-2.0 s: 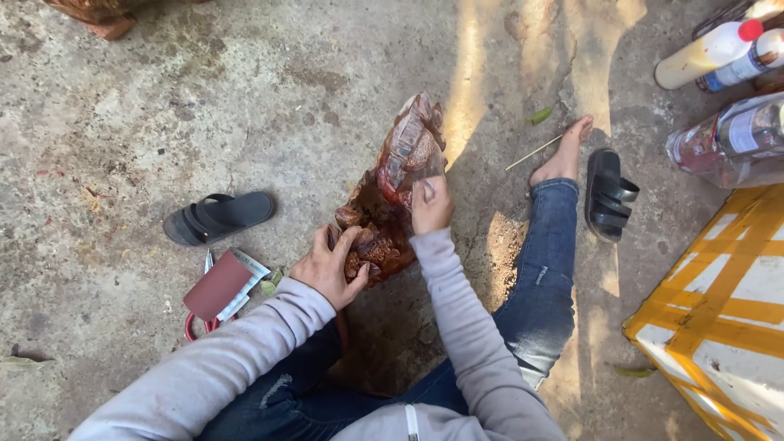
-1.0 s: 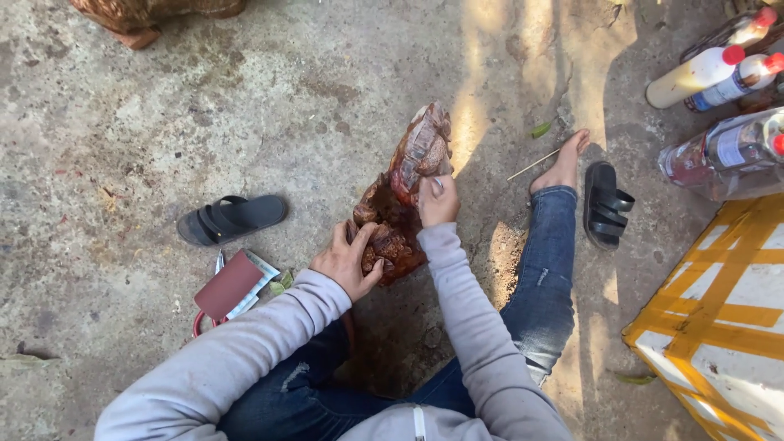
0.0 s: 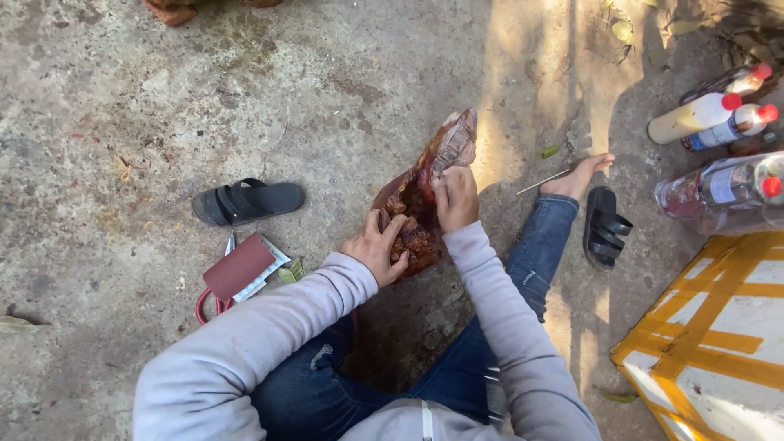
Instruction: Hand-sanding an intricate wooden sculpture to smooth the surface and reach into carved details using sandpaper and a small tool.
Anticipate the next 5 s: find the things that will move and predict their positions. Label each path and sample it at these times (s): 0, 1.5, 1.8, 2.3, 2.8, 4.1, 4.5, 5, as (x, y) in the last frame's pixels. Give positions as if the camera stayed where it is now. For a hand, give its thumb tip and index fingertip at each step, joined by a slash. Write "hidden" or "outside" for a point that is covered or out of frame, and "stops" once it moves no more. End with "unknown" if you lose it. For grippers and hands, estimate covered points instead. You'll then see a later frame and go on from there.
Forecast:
carved wooden sculpture: (421, 196) (423, 195) (429, 196) (435, 196) (445, 195) (435, 178) stops
small folded sandpaper piece: (437, 176) (435, 171) (450, 185) (441, 189) (458, 189) (446, 174) (442, 180) (436, 190)
left hand: (404, 255)/(400, 218) (405, 254)/(401, 218) (406, 255)/(403, 217) (406, 252)/(402, 216) (405, 254)/(401, 214) (409, 234)/(406, 193) stops
right hand: (434, 177)/(442, 185) (426, 171)/(435, 178) (442, 176)/(450, 179) (444, 174)/(448, 175) (455, 176)/(459, 181) (447, 170)/(452, 154) (448, 174)/(448, 163) (442, 183)/(446, 169)

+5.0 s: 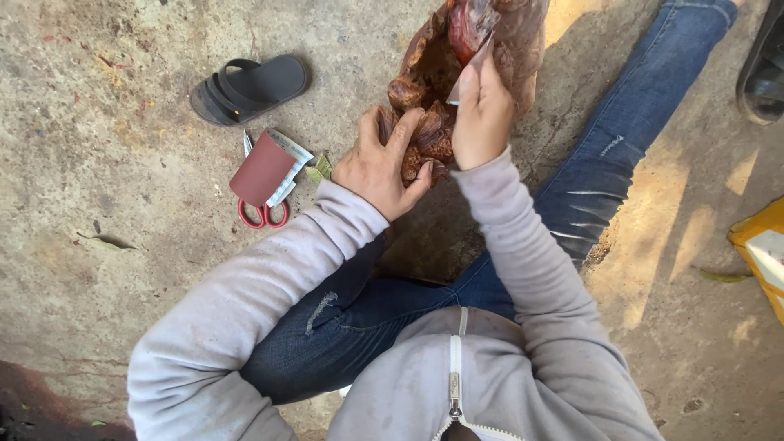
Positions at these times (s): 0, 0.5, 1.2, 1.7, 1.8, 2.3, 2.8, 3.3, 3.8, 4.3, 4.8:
carved wooden sculpture: (459, 67) (457, 61) (461, 98) (455, 96) (454, 94) (452, 94) (454, 97) (454, 100) (443, 77) (449, 93) (452, 91)
small folded sandpaper piece: (468, 76) (458, 71) (481, 79) (476, 75) (475, 73) (473, 72) (474, 77) (491, 80) (467, 74) (479, 66) (472, 75)
left hand: (424, 164)/(413, 105) (420, 163)/(411, 105) (320, 178)/(339, 157) (352, 215)/(362, 204) (354, 215)/(364, 203) (357, 217)/(372, 200) (313, 215)/(353, 197) (378, 144)/(369, 79) (425, 159)/(402, 83) stops
right hand: (477, 64)/(484, 34) (461, 72)/(477, 41) (486, 83)/(495, 52) (480, 80)/(490, 49) (479, 79)/(490, 48) (477, 76)/(489, 45) (480, 80)/(490, 49) (497, 81)/(509, 54) (475, 74)/(481, 43) (489, 59)/(493, 33) (480, 75)/(486, 45)

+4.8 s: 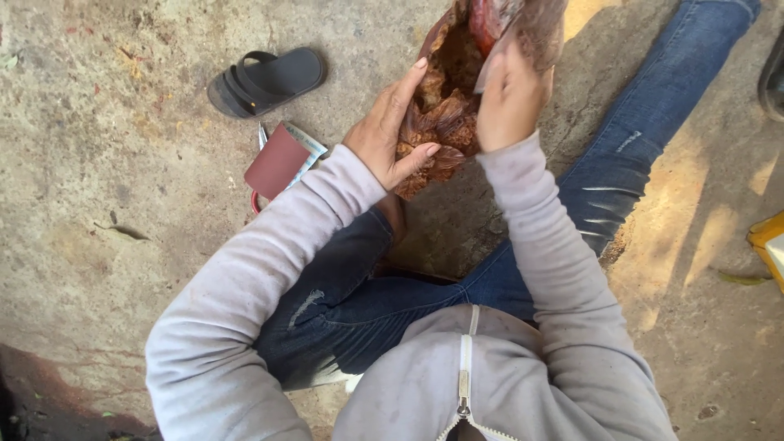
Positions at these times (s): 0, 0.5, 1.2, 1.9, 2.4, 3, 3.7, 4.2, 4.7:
carved wooden sculpture: (472, 76) (489, 62) (498, 71) (500, 64) (500, 68) (499, 71) (478, 74) (473, 71) (474, 68)
small folded sandpaper piece: (492, 61) (501, 41) (507, 70) (509, 37) (538, 22) (526, 76) (505, 128) (498, 109) (504, 103)
left hand: (435, 146)/(418, 69) (424, 154)/(409, 81) (415, 159)/(399, 82) (415, 154)/(400, 77) (415, 154)/(397, 74) (415, 153)/(399, 76) (418, 156)/(406, 76) stops
right hand: (501, 62)/(508, 31) (489, 77)/(506, 34) (517, 90)/(511, 58) (524, 58)/(511, 25) (533, 56)/(534, 20) (523, 98)/(527, 64) (515, 120)/(519, 110) (488, 96)/(501, 103) (490, 93)/(508, 104)

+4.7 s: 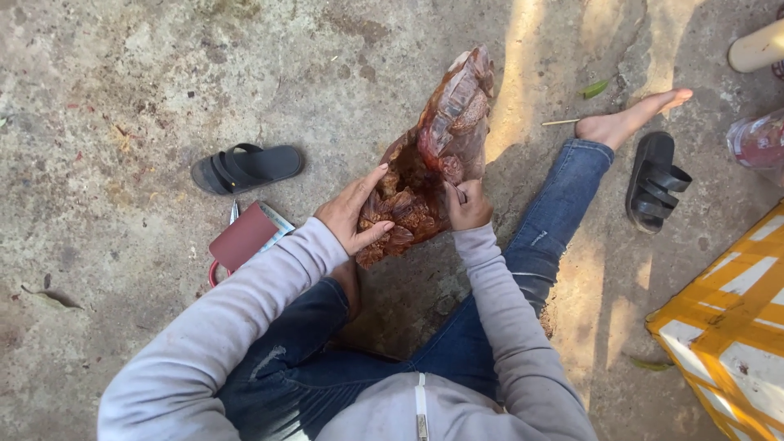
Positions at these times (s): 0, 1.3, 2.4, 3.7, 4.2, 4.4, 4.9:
carved wooden sculpture: (432, 165) (443, 164) (444, 154) stops
small folded sandpaper piece: (456, 194) (458, 197) (437, 196) (431, 191) (461, 182) (467, 179) (468, 178)
left hand: (389, 228)/(384, 167) (381, 221)/(374, 161) (380, 213)/(369, 154) (370, 210)/(357, 148) (373, 210)/(361, 149) (373, 210)/(360, 149) (380, 212)/(366, 151)
right hand: (444, 186)/(459, 195) (453, 185)/(457, 188) (443, 193)/(445, 192) (439, 190)/(439, 189) (457, 169)/(460, 170) (460, 170)/(463, 168) (466, 170)/(467, 170)

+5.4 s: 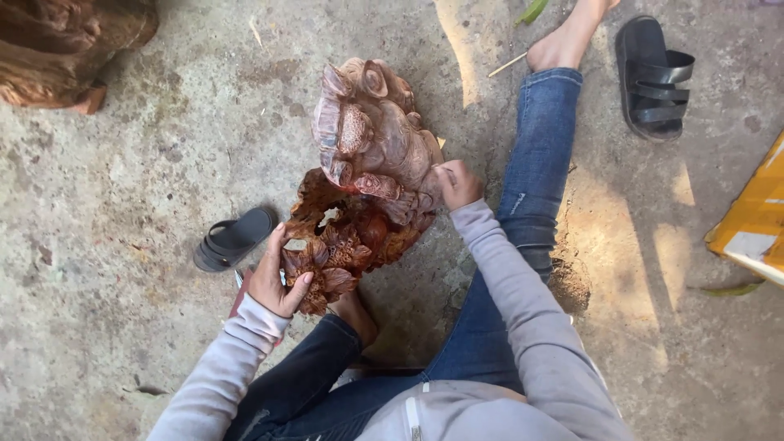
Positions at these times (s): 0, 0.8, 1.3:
small folded sandpaper piece: (442, 176) (429, 185) (438, 169)
right hand: (431, 168)/(434, 165) (418, 177)/(423, 178) (425, 161)/(428, 164)

